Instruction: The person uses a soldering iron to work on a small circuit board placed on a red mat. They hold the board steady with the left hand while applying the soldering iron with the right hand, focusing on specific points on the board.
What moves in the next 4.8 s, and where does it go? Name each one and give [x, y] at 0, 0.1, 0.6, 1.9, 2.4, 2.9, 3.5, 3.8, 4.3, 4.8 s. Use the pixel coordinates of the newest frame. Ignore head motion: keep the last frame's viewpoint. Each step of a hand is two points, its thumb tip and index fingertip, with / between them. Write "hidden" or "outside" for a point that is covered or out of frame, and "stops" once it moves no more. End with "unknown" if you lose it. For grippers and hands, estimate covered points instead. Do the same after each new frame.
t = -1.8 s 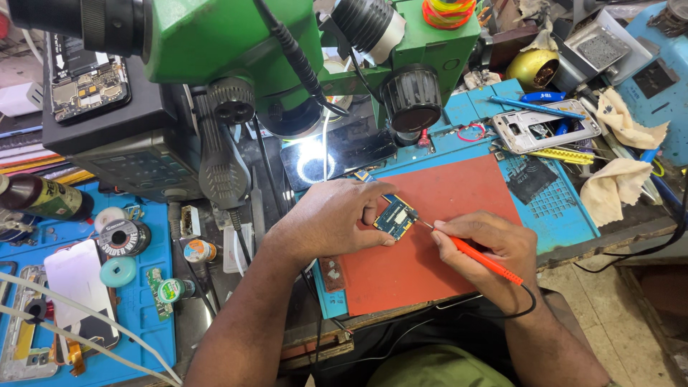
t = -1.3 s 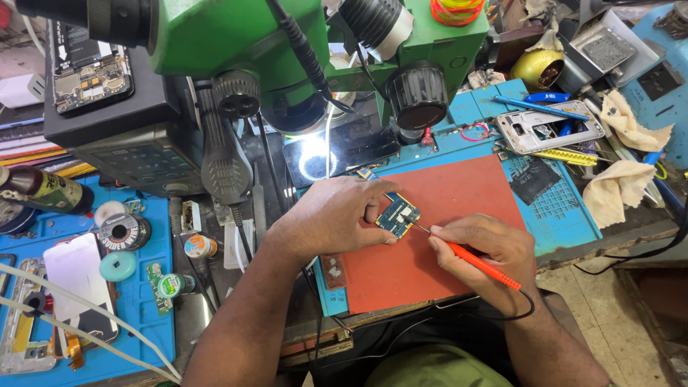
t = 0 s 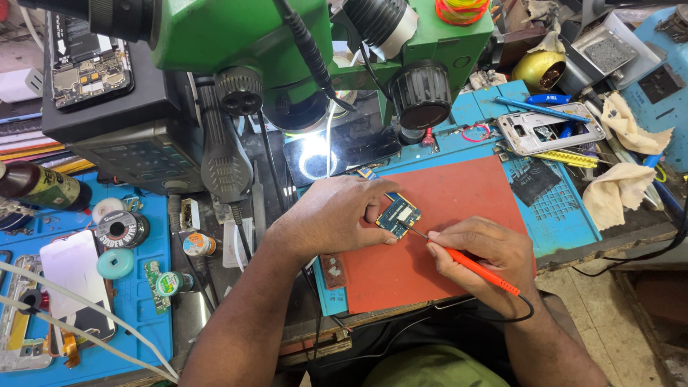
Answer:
orange-handled soldering iron: [473, 267] [473, 268] [476, 269] [484, 260] [484, 260] [478, 267] [483, 261] [486, 258] [478, 265] [481, 261]
right hand: [435, 248]/[435, 235] [435, 248]/[436, 236] [436, 251]/[437, 236] [446, 238]/[448, 227] [444, 238]/[447, 228] [439, 248]/[438, 235] [443, 241]/[444, 229] [446, 235]/[447, 226] [438, 245]/[440, 233] [441, 241]/[443, 229]

